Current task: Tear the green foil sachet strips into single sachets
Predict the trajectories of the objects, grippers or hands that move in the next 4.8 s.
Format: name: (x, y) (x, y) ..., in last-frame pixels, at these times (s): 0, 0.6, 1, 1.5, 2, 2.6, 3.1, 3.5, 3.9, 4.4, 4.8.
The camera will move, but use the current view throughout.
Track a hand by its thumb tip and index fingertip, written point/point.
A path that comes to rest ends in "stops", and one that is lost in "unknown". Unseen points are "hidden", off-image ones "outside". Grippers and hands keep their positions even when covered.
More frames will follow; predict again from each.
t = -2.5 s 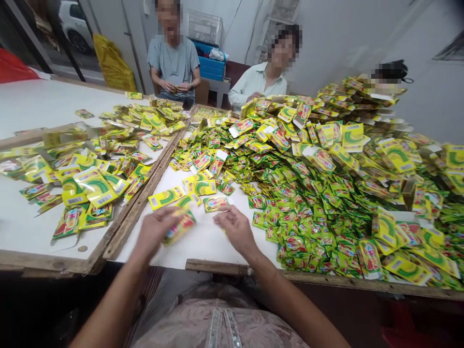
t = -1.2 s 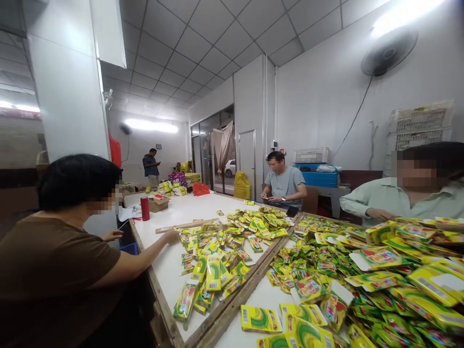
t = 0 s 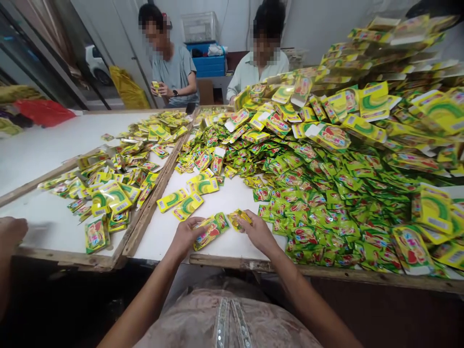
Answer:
yellow-green watermelon carton: (210, 230) (205, 236) (203, 232) (195, 237) (104, 198) (91, 243) stops
small stack of foil sachets: (238, 220) (223, 230) (222, 222) hidden hidden hidden hidden hidden hidden hidden hidden
yellow foil sachet: hidden hidden hidden hidden hidden (216, 208) (220, 220) (218, 223) (216, 224) (211, 221) (206, 220)
yellow foil sachet: hidden hidden hidden hidden hidden (221, 196) (230, 212) (228, 216) (235, 216) hidden hidden
left hand: (212, 226)/(207, 223) (210, 231)/(209, 226) (208, 229)/(210, 221) (206, 230)/(207, 223) (120, 201)/(108, 202) (216, 199)/(218, 202) (228, 216)/(223, 213) (224, 218)/(219, 216) (217, 218)/(216, 218) (210, 216)/(206, 216) (210, 217)/(202, 213)
right hand: (236, 219)/(236, 222) (220, 230)/(222, 230) (220, 221)/(217, 219) (211, 224)/(207, 212) (241, 185)/(241, 180) (225, 197)/(225, 197) (229, 209)/(230, 214) (227, 215)/(230, 216) (236, 212)/(236, 212) (246, 187)/(244, 187) (239, 198)/(231, 192)

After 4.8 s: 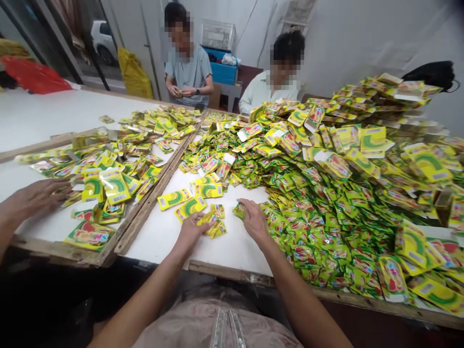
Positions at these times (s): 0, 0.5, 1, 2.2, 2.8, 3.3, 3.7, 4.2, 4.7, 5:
yellow-green watermelon carton: (191, 208) (191, 208) (187, 207) (180, 242) (196, 233) (200, 238) (199, 241) (201, 240) (151, 218) (123, 206)
yellow foil sachet: (211, 225) (217, 231) (218, 229) (199, 238) (217, 225) (218, 229) hidden hidden hidden hidden
green foil sachet: (240, 211) (226, 229) (230, 225) (207, 238) (224, 225) (223, 227) (224, 235) hidden hidden hidden
left hand: (216, 223)/(207, 217) (221, 222)/(218, 225) (213, 222)/(207, 207) (174, 224)/(174, 223) (193, 230)/(193, 225) (199, 235)/(200, 229) (199, 234)/(201, 230) (204, 233)/(203, 227) unknown
right hand: (245, 208)/(237, 201) (224, 222)/(223, 218) (226, 223)/(226, 221) (203, 235)/(200, 233) (219, 220)/(219, 216) (217, 228)/(217, 222) (218, 228)/(217, 228) (220, 231)/(220, 222) (234, 218)/(233, 210) (247, 216)/(245, 205)

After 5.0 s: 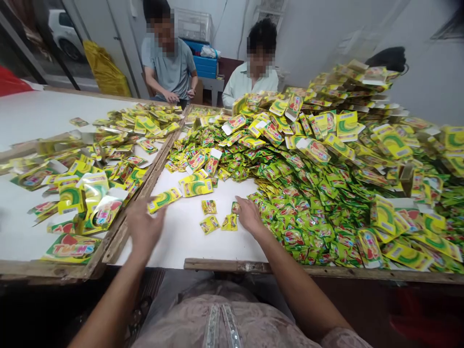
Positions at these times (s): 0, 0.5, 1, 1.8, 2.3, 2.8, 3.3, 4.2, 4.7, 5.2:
yellow-green watermelon carton: (164, 200) (164, 200) (164, 200) (164, 200) (169, 195) (181, 218) (202, 228) (200, 234) (197, 237) (134, 198)
green foil sachet: (236, 207) (247, 213) (230, 225) (219, 220) (201, 230) (221, 215) (221, 212) (212, 219) hidden hidden
left hand: (163, 204)/(154, 199) (228, 219)/(224, 218) (220, 220)/(218, 221) (214, 218)/(204, 216) (181, 202)/(172, 188) (186, 215)/(184, 210) (204, 225)/(205, 220) (204, 224)/(206, 220) (204, 224)/(205, 222) (147, 198)/(136, 198)
right hand: (239, 209)/(236, 198) (244, 211)/(246, 209) (225, 223)/(229, 219) (216, 215)/(220, 214) (203, 228)/(204, 229) (217, 213)/(220, 213) (215, 214)/(215, 212) (216, 218)/(215, 218) (203, 232)/(204, 231) (247, 225)/(239, 217)

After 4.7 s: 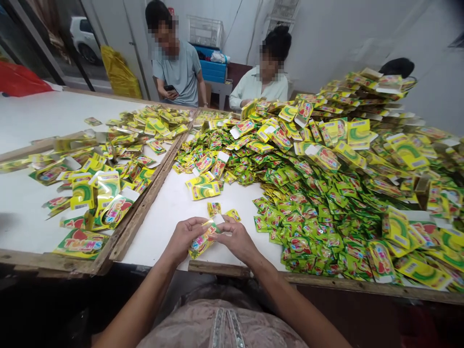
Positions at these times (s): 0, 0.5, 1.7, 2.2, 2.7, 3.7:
yellow-green watermelon carton: (204, 239) (144, 197) (131, 202) stops
yellow-green watermelon carton: (205, 190) (205, 190) (205, 190) (205, 190) (206, 189) (212, 225)
yellow foil sachet: (233, 217) (233, 217) (224, 230) (228, 221) (231, 220) (234, 211)
green foil sachet: hidden hidden (233, 229) (237, 223) (238, 222) (242, 213)
left hand: (210, 226)/(211, 224) (156, 198)/(145, 197) (231, 220)/(227, 223) (225, 205)/(221, 205) (205, 197)/(204, 184) (213, 225)/(210, 221)
right hand: (209, 234)/(210, 233) (253, 230)/(245, 221) (228, 226)/(230, 222) (230, 222)/(235, 220) (237, 223)/(238, 213) (238, 213)/(235, 211)

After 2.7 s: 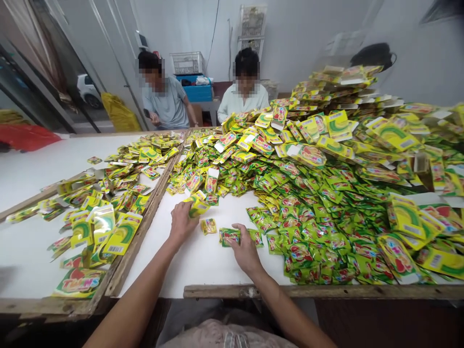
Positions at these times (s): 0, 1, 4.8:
yellow-green watermelon carton: (197, 208) (204, 245) hidden
yellow foil sachet: (224, 237) (223, 227) hidden
green foil sachet: (232, 237) (231, 228) hidden
left hand: (197, 217)/(195, 203) (203, 245)/(202, 241) unknown
right hand: (230, 239)/(232, 228) (226, 229)/(225, 226) unknown

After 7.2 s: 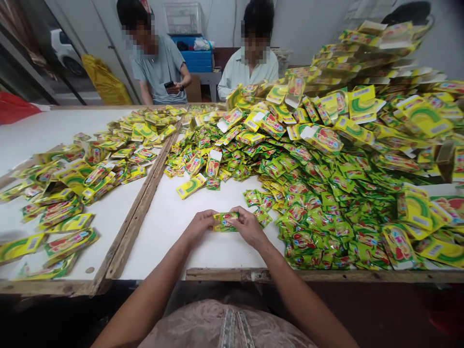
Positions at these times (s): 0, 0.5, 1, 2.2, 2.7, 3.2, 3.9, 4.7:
yellow-green watermelon carton: (191, 186) (191, 186) (202, 205) (216, 227) (204, 230) (110, 190) (101, 200) (101, 200)
yellow foil sachet: (219, 222) (222, 217) (230, 205) hidden hidden hidden hidden hidden
green foil sachet: (230, 222) (229, 213) (264, 197) (239, 211) hidden hidden hidden hidden
green foil sachet: hidden hidden hidden hidden hidden hidden (240, 204) (233, 211)
yellow-green carton with open flap: (213, 164) (213, 164) (213, 164) (213, 164) (213, 164) (213, 164) (215, 165) (220, 181)
left hand: (223, 222)/(222, 219) (220, 203)/(212, 199) (202, 206)/(201, 200) (216, 219)/(214, 217) (207, 220)/(207, 215) (126, 187)/(117, 184) (223, 178)/(227, 175) (229, 219)/(225, 212)
right hand: (229, 220)/(229, 217) (229, 216)/(229, 214) (239, 204)/(238, 203) (229, 215)/(224, 212) (211, 224)/(212, 222) (249, 195)/(251, 185) (242, 210)/(241, 190) (228, 210)/(231, 202)

